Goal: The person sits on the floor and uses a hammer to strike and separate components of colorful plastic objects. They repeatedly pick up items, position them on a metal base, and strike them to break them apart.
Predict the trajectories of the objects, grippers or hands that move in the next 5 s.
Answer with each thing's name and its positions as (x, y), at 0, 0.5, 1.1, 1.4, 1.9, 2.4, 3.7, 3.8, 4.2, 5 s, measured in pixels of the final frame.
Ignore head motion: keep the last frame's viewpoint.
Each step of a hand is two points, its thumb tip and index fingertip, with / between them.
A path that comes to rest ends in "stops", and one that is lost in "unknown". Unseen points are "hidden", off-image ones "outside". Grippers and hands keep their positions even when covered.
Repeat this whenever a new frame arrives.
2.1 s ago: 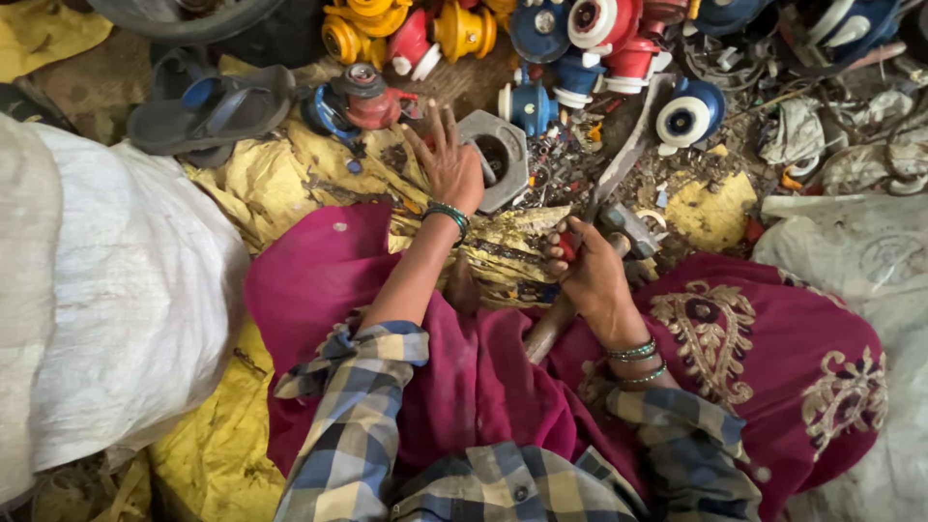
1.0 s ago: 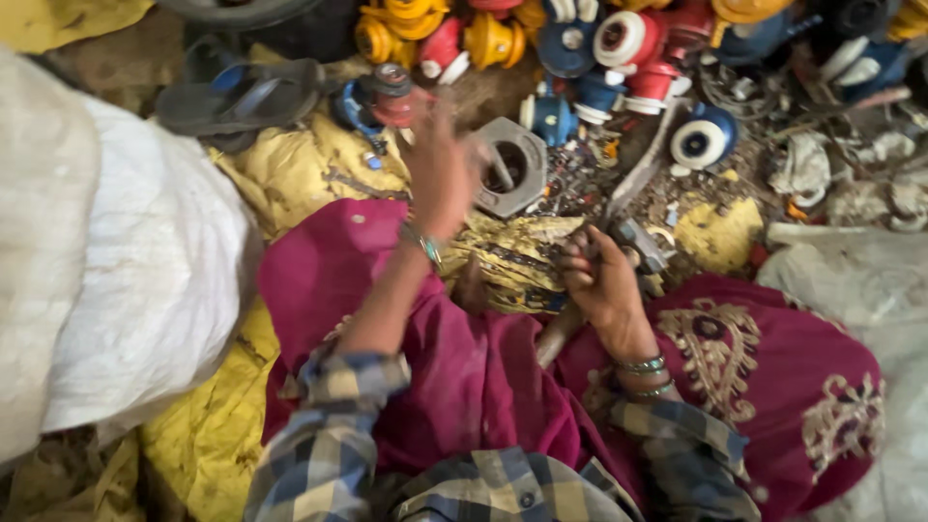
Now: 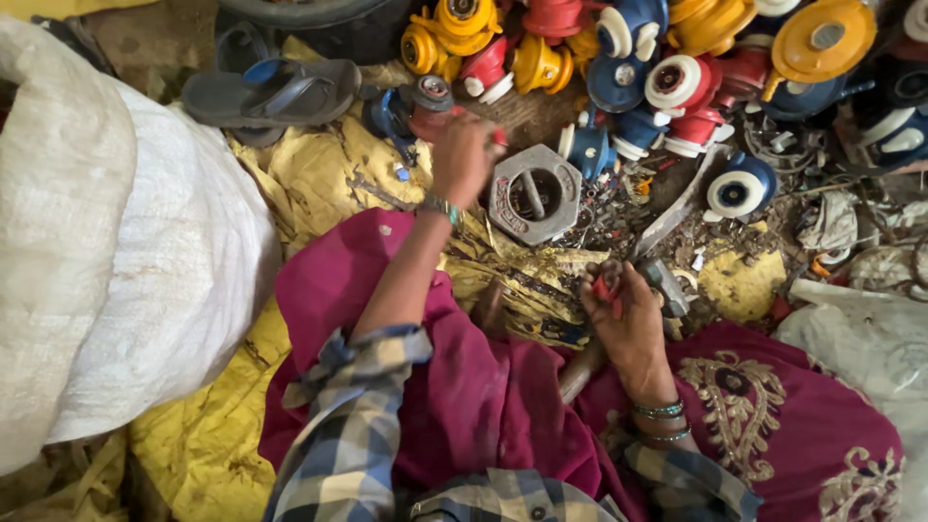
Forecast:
handful of small red plastic scraps: (606, 290) (614, 292) (614, 285) (606, 281) (692, 293) (678, 292) (699, 288) stops
left hand: (496, 143)/(500, 139) (491, 138)/(490, 141) (469, 128)/(462, 134) (522, 144)/(524, 136) (625, 223)/(634, 215) (682, 176)/(672, 181) (655, 212)/(661, 207) (656, 208)/(662, 204) (647, 230)/(645, 218) (602, 146)/(601, 138)
right hand: (634, 260)/(615, 263) (622, 266)/(616, 281) (631, 262)/(617, 271) (640, 260)/(612, 263) (723, 273)/(709, 280) (709, 275)/(697, 278) (732, 266)/(720, 271) (728, 266)/(717, 268) (732, 264)/(722, 272) (735, 270)/(720, 278)

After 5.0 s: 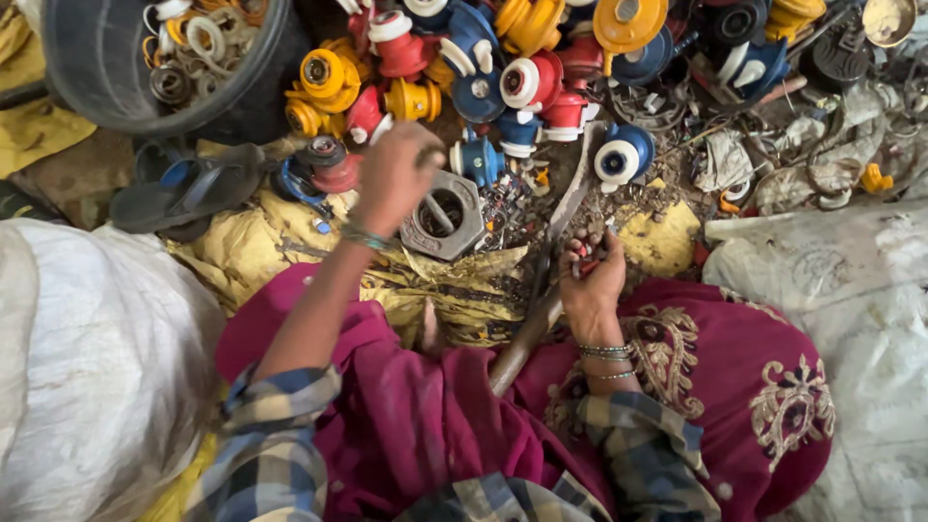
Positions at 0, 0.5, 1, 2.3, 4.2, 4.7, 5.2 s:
handful of small red plastic scraps: (584, 255) (586, 256) (586, 259) (581, 253) outside hidden hidden
left hand: (438, 159)/(435, 153) (481, 172)/(496, 138) (506, 208)/(502, 209) (529, 208)/(526, 205) outside/(5, 371) unknown
right hand: (611, 231)/(598, 242) (607, 231)/(595, 242) (609, 233)/(597, 242) (603, 228)/(591, 237) (573, 255)/(561, 244) (571, 252)/(562, 239) (836, 144)/(835, 128)

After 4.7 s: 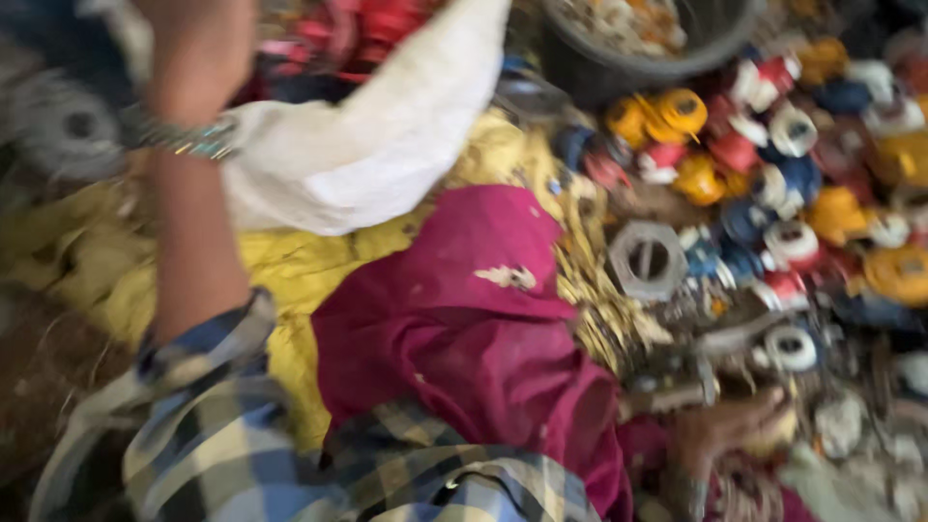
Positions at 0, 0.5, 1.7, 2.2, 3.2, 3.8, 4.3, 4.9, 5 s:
blue gas regulator with white ring: (790, 348) (790, 348) (790, 348) (790, 348) (847, 388) (755, 336) (716, 305) stops
right hand: (773, 389)/(767, 373) outside (771, 402)/(772, 409) (813, 411)/(817, 419) (827, 388)/(888, 397) (802, 357)/(770, 338) (752, 329)/(697, 321) (708, 321)/(710, 309) (714, 322)/(707, 310)

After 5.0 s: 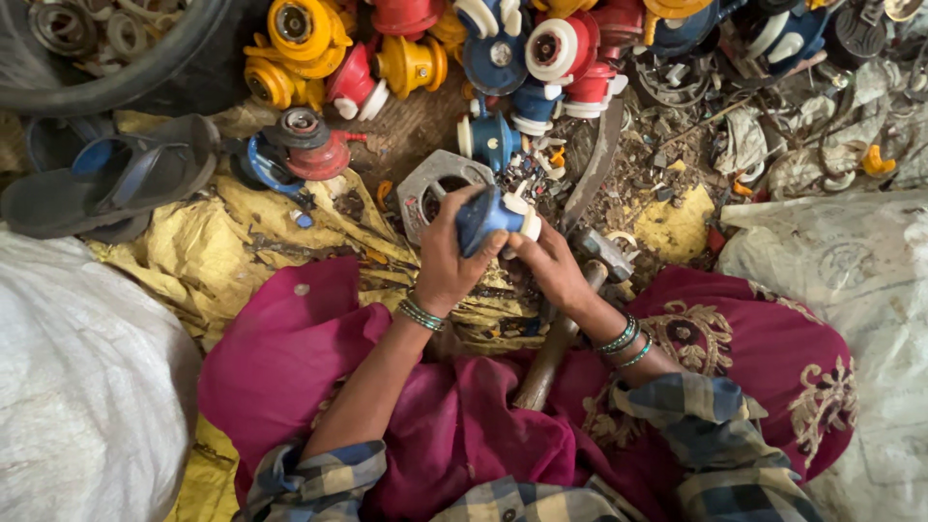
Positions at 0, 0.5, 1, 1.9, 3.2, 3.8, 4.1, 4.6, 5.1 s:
blue gas regulator with white ring: (496, 220) (494, 225) (498, 211) (432, 109) stops
yellow gas regulator: outside outside outside outside outside outside outside (666, 198) (513, 281)
left hand: (507, 233)/(480, 186) (513, 237)/(481, 189) (513, 220)/(481, 174) (451, 172)/(449, 155) (460, 174)/(453, 142) (456, 171)/(451, 145) (455, 169)/(451, 143) (483, 201)/(474, 171) (489, 307)/(486, 243)
right hand: (515, 235)/(507, 211) (533, 206)/(504, 257) (527, 214)/(505, 214) (570, 156)/(559, 153) (696, 110)/(685, 106) (646, 8)/outside (655, 10)/outside (716, 188)/(665, 163) (530, 268)/(492, 275)

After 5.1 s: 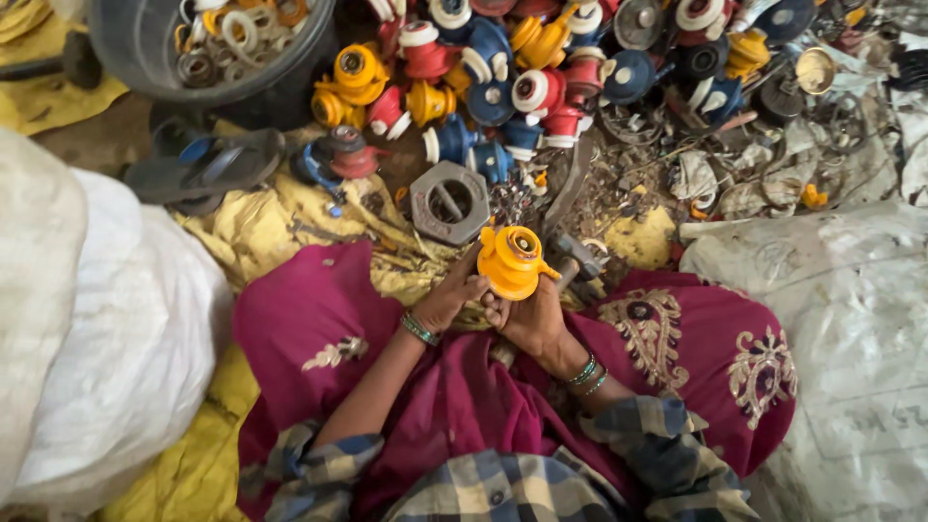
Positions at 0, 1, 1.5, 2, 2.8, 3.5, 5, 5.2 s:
yellow gas regulator: (512, 261) (392, 213) (462, 248) (412, 211) (426, 216) (439, 211) (423, 209) (423, 205)
hammer with wooden handle: (558, 283) (558, 283) (558, 283) (550, 281) (583, 279) (544, 195) (476, 207) (509, 167)
left hand: (491, 282)/(493, 238) (401, 229)/(402, 207) (459, 252)/(462, 232) (389, 187)/(403, 183) (386, 184)/(412, 196) (388, 175)/(417, 199) (379, 177)/(408, 195) (375, 177)/(396, 185)
right hand: (528, 260)/(495, 261) (522, 255)/(516, 238) (475, 289)/(494, 242) (537, 272)/(541, 248) (585, 259)/(576, 256) (522, 248)/(548, 205) (487, 228)/(496, 207) (500, 207)/(518, 174)

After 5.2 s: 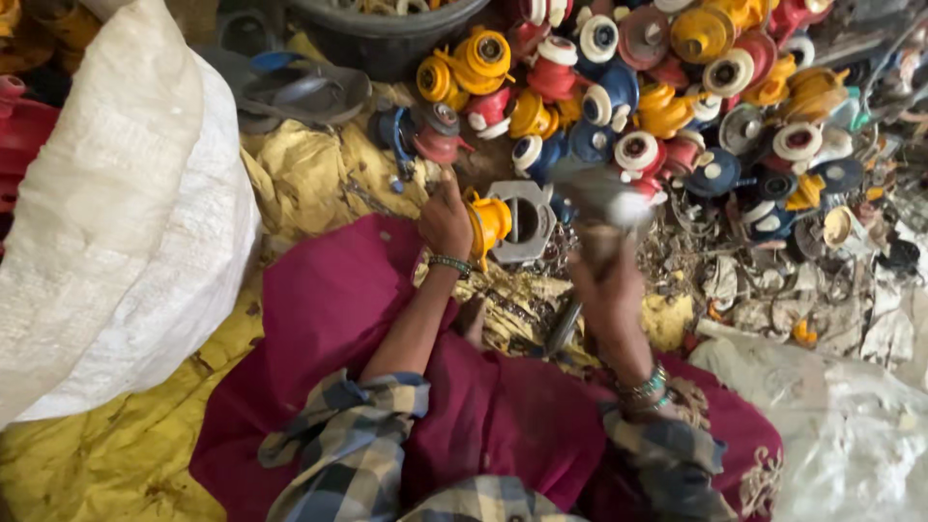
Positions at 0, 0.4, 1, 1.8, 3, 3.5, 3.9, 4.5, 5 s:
yellow gas regulator: (487, 223) (489, 224) (486, 222) (489, 221) (485, 230) (473, 238) (474, 236) (506, 234) (515, 235)
hammer with wooden handle: (600, 229) (613, 239) (608, 239) (772, 233) (643, 241) (642, 244) (630, 238) (623, 232) (618, 236)
left hand: (450, 176)/(455, 189) (447, 175)/(456, 193) (448, 174)/(455, 196) (449, 173)/(458, 201) (448, 183)/(453, 204) (439, 200)/(454, 194) (450, 202)/(472, 206) (515, 267)/(500, 210) (524, 271)/(501, 217)
right hand: (575, 261)/(604, 239) (589, 255)/(618, 240) (565, 220)/(581, 211) (694, 197)/(701, 188) (596, 228)/(606, 230) (598, 227)/(608, 234) (593, 228)/(596, 234) (589, 225)/(593, 228) (580, 235)/(588, 234)

